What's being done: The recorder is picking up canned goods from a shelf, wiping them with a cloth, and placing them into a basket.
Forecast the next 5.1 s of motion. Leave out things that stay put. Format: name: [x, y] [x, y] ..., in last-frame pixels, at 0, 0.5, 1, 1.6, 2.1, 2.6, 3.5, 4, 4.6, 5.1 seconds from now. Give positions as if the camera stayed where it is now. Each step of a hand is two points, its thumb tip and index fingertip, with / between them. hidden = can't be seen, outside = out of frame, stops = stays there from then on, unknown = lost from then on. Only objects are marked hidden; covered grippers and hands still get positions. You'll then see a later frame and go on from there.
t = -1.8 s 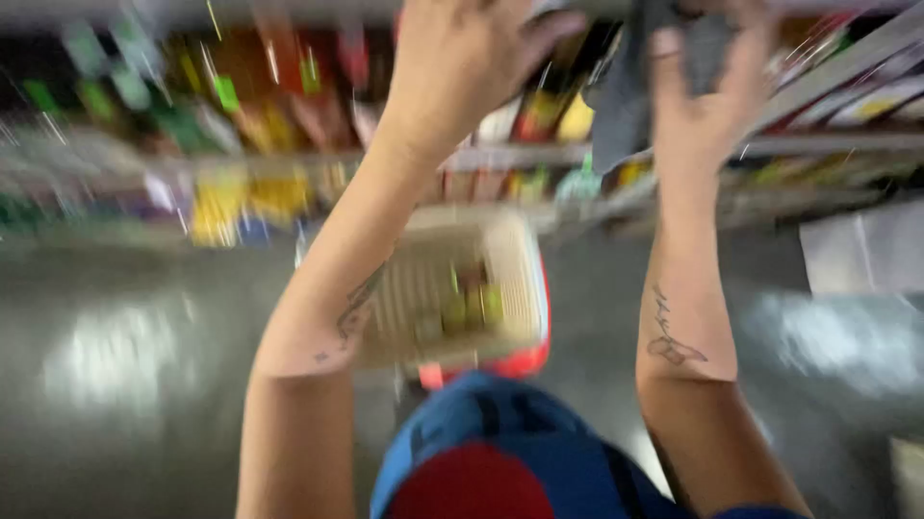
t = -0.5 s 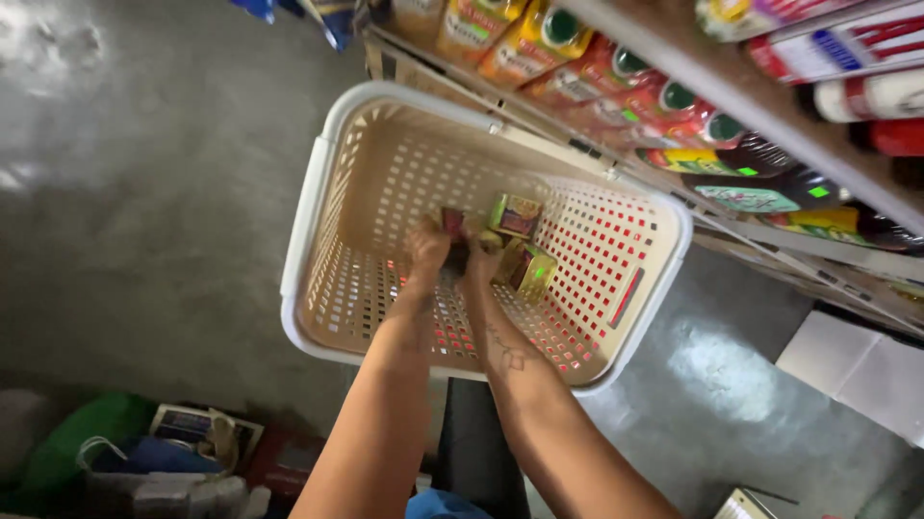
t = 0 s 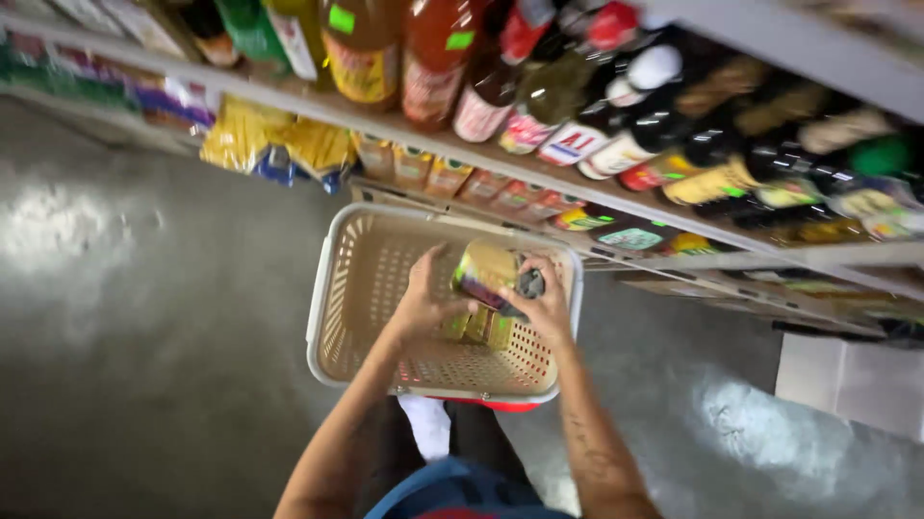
gray cloth: [528, 285] [538, 265] [550, 275] [630, 283] [689, 251] [655, 238] [582, 321] [596, 293] [588, 336] [606, 367]
green Prem can with gold lid: [485, 274] [522, 226] [544, 217] [544, 247] [648, 330] [552, 245] [572, 284] [581, 263] [587, 285] [594, 257]
left hand: [478, 312]/[447, 250] [551, 270]/[544, 218] [564, 233]/[527, 216] [493, 207]/[538, 223] [630, 453]/[654, 263] [541, 231]/[531, 217] [576, 240]/[558, 215] [635, 271]/[590, 239] [559, 234]/[574, 254] [620, 337]/[581, 203]
right hand: [499, 294]/[521, 274] [515, 267]/[526, 224] [558, 252]/[583, 214] [672, 266]/[678, 236] [661, 301]/[660, 221] [686, 246]/[663, 200] [632, 247]/[608, 226] [648, 272]/[637, 220] [664, 251]/[637, 215] [664, 311]/[667, 241]

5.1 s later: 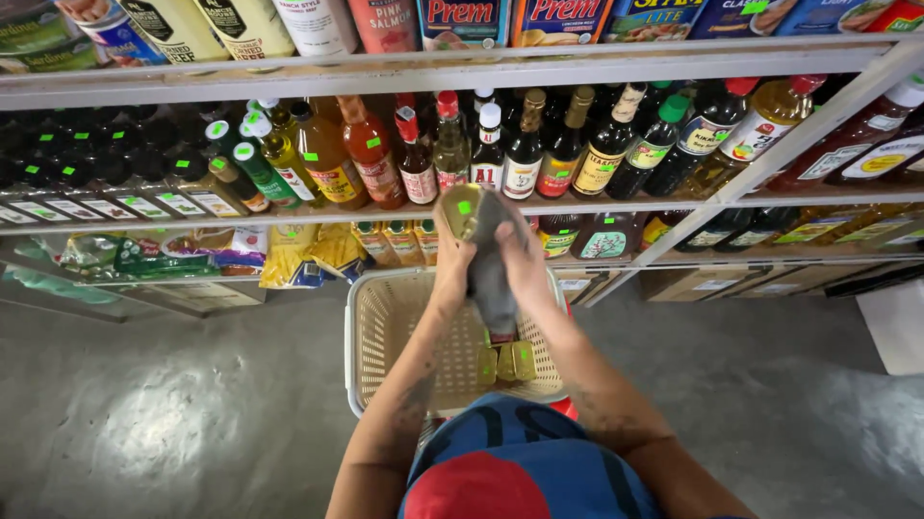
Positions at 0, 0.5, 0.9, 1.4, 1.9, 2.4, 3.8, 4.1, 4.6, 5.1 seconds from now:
gray cloth: [492, 271] [479, 274] [481, 277] [491, 247] [493, 279] [467, 258] hidden [488, 217] [485, 264] [476, 267]
green Prem can with gold lid: [462, 213] [453, 236] [460, 242] [457, 225] [466, 214] [450, 218] [508, 219] [457, 213] [445, 215] [455, 220]
left hand: [487, 247]/[452, 192] [398, 218]/[448, 211] [437, 217]/[475, 226] [461, 216]/[436, 212] [490, 242]/[458, 199] [396, 203]/[457, 200] [510, 242]/[482, 190] [486, 222]/[458, 196] [468, 209]/[441, 197] [418, 198]/[473, 196]
right hand: [496, 220]/[496, 189] [481, 243]/[489, 209] [480, 216]/[468, 195] [493, 220]/[502, 212] [484, 232]/[482, 193] [474, 245]/[492, 203] [531, 209]/[523, 212] [490, 214]/[490, 195] [466, 247]/[480, 211] [483, 248]/[501, 206]

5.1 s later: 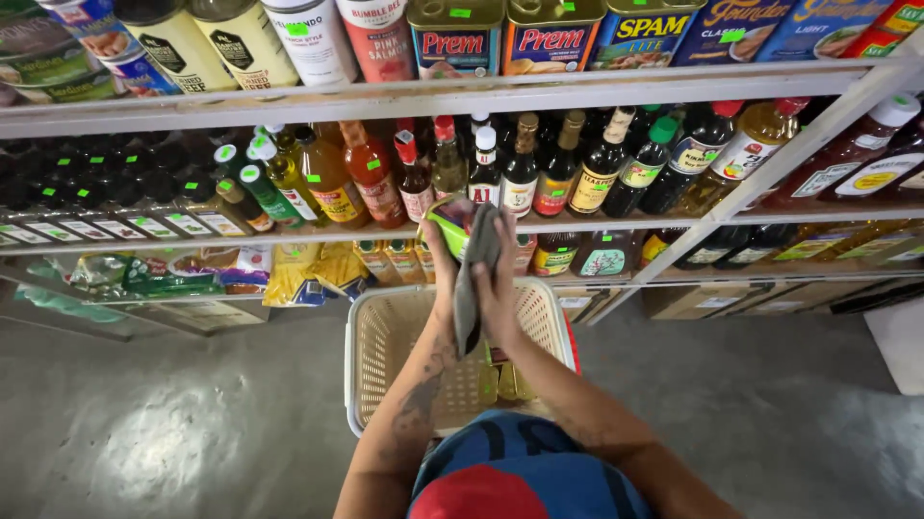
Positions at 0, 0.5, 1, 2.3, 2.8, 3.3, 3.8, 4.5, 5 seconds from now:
gray cloth: [472, 274] [508, 258] [555, 248] [525, 268] [523, 235] [520, 259] [532, 283] [522, 290] [503, 375]
green Prem can with gold lid: [452, 228] [487, 255] [526, 236] [475, 217] [494, 233] [479, 235] [497, 239] [481, 232] [481, 201]
left hand: [416, 206]/[470, 205] [445, 222]/[489, 210] [486, 220]/[502, 224] [449, 204]/[460, 190] [478, 236]/[487, 201] [450, 221]/[476, 199] [470, 201]/[480, 187] [437, 205]/[458, 194] [430, 178]/[451, 169]
right hand: [479, 256]/[497, 214] [504, 212]/[499, 178] [551, 197]/[549, 188] [497, 218]/[521, 182] [517, 175]/[513, 157] [482, 184]/[493, 188] [536, 202]/[513, 231] [496, 223]/[484, 191] [512, 354]/[488, 345]

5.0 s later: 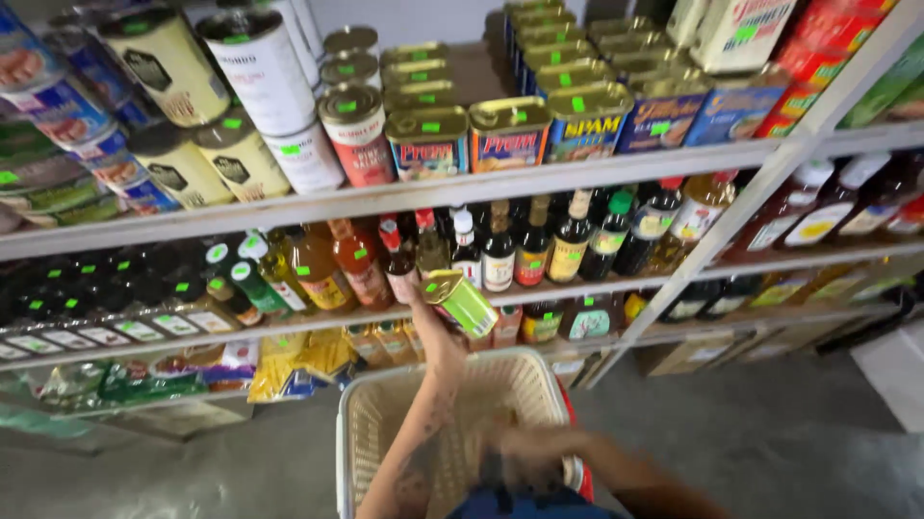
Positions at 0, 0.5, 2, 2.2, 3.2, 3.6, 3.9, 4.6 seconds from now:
gray cloth: [498, 473] [627, 143] [565, 81] [582, 104] [568, 137] [575, 121] [492, 342] [512, 450]
green Prem can with gold lid: [459, 303] [539, 91] [492, 80] [492, 80] [492, 80] [492, 80] hidden hidden
green Prem can with gold lid: [526, 461] [526, 461] [526, 461] [526, 461] [526, 461] [526, 461] [526, 461] [513, 443]
left hand: [411, 285]/[431, 273] [552, 113]/[497, 46] [483, 88]/[461, 75] [472, 97]/[465, 92] [487, 145]/[480, 98] [508, 157]/[483, 79] [486, 364]/[479, 354] [518, 470]/[508, 451]
right hand: [505, 449]/[480, 441] [565, 154]/[577, 42] [547, 86]/[509, 71] [560, 84]/[528, 90] [532, 127]/[528, 110] [546, 111]/[544, 68] [498, 359]/[487, 335] [510, 422]/[512, 420]

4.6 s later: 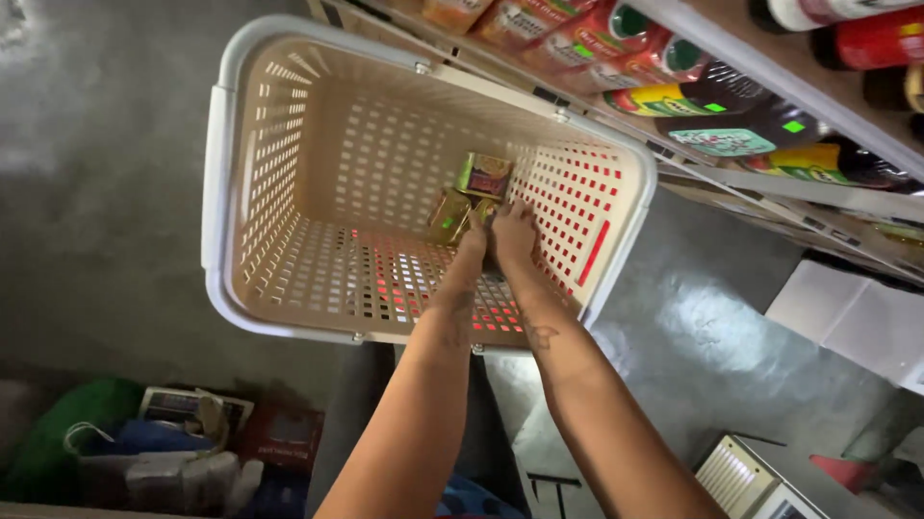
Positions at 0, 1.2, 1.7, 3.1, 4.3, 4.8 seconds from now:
gray cloth: [491, 238] [622, 308] outside outside outside outside
green Prem can with gold lid: [485, 215] [549, 297] [845, 338] outside outside outside
left hand: [475, 242]/[475, 219] [544, 310]/[569, 232] [893, 350]/[765, 152] unknown
right hand: [507, 208]/[510, 205] [622, 277]/[621, 198] outside outside unknown

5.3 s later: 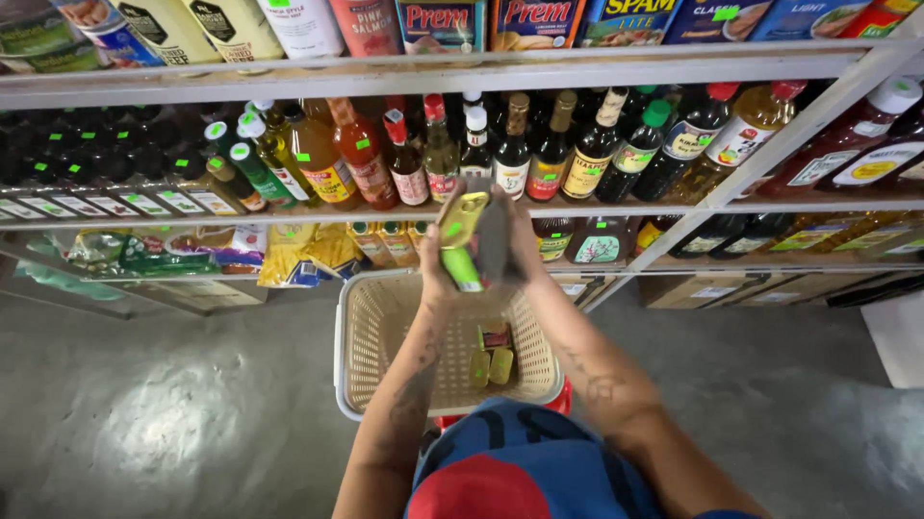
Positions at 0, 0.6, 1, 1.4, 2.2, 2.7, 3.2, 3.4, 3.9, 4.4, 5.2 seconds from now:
gray cloth: [495, 242] [486, 254] [557, 211] [503, 232] [476, 214] [438, 236] [489, 204] [518, 237] [511, 213] [511, 226] [512, 239]
green Prem can with gold lid: [463, 239] [460, 234] [462, 226] [468, 233] [454, 209] [466, 207] [465, 237] [479, 229] [483, 228] [475, 229] [485, 221]
left hand: [424, 219]/[452, 207] [457, 206]/[445, 198] [423, 203]/[432, 204] [437, 206]/[446, 193] [416, 199]/[445, 174] [406, 219]/[438, 202] [424, 203]/[457, 200] [434, 188]/[444, 188] [485, 237]/[462, 201] [434, 210]/[469, 210] [500, 208]/[458, 195]
right hand: [488, 200]/[471, 179] [502, 216]/[491, 187] [559, 190]/[562, 187] [498, 193]/[475, 203] [480, 220]/[491, 188] [430, 262]/[422, 231] [485, 202]/[482, 181] [503, 188]/[498, 177] [511, 185]/[501, 180] [504, 187]/[484, 195] [511, 215]/[494, 221]

